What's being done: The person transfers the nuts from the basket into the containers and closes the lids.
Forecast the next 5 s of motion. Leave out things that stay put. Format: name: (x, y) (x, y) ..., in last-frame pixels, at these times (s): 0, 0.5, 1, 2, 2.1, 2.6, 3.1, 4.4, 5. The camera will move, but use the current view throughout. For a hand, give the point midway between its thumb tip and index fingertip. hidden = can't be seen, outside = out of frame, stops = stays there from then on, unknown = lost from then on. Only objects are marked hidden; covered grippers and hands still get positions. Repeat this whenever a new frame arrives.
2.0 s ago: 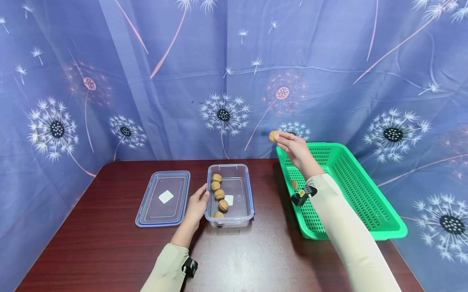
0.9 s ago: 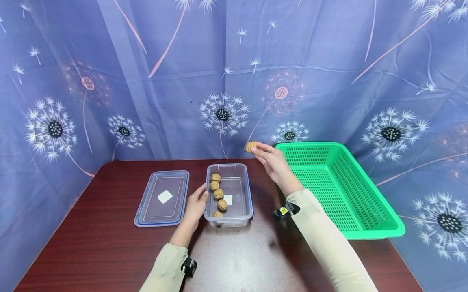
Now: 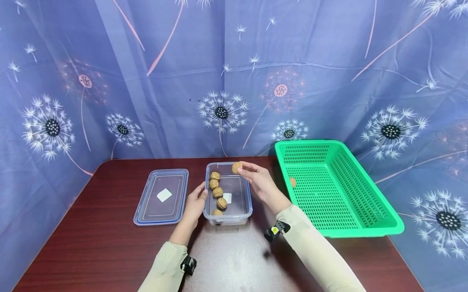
walnut: (237, 168) (225, 184) (217, 194) (214, 203) stops
right hand: (241, 166) (229, 182) (220, 192) (218, 193) (219, 192) (221, 176) (229, 155) (286, 129) (299, 138)

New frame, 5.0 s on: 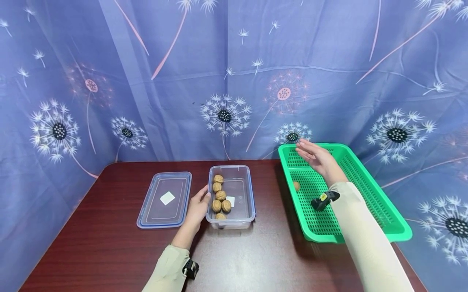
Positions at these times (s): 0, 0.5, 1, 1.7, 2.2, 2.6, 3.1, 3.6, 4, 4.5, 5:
walnut: (297, 186) (297, 186) (297, 186) (297, 185) (297, 185) (297, 182) (295, 173) (294, 162) (292, 155) (288, 147) (275, 138)
right hand: (302, 141) (302, 157) (300, 171) (298, 183) (300, 184) (300, 181) (300, 172) (301, 161) (299, 154) (294, 145) (281, 138)

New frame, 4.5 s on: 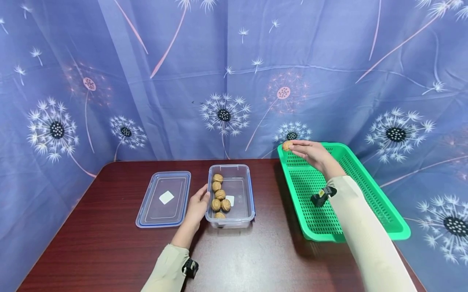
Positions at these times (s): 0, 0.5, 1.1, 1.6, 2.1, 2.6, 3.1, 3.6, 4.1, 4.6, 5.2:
walnut: (287, 146) (275, 138) (254, 143) (241, 152) (230, 164) (224, 174) (222, 177) (223, 179) (225, 183) (229, 188) (229, 188)
right hand: (294, 144) (281, 137) (260, 141) (247, 151) (235, 163) (228, 172) (225, 176) (228, 179) (229, 178) (226, 174) (217, 173)

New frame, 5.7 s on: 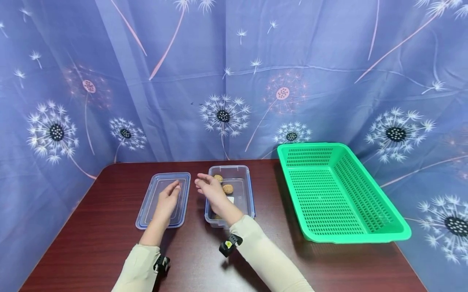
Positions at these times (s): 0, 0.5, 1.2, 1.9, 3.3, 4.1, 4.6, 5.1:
clear plastic lid with blue rim: (165, 200) (165, 200) (166, 200) (165, 197) (186, 177) (206, 172) (220, 168) (224, 161)
left hand: (180, 184) (158, 185) unknown
right hand: (198, 178) (184, 192) (184, 202) (182, 200) (208, 178) (231, 171) (244, 167) (249, 157)

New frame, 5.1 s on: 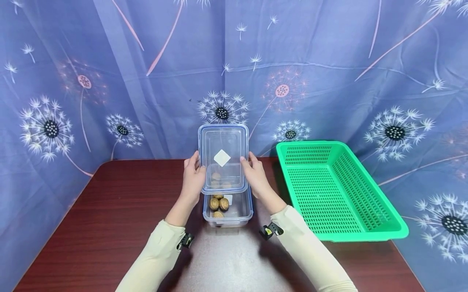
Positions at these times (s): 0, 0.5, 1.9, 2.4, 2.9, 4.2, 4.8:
clear plastic lid with blue rim: (223, 159) (226, 154) (226, 162) (228, 169) (227, 174) (227, 189) (227, 191)
left hand: (202, 159) (203, 158) (200, 166) (205, 170) (205, 172) (210, 185) (210, 187)
right hand: (248, 155) (252, 148) (256, 154) (252, 161) (250, 168) (250, 182) (249, 184)

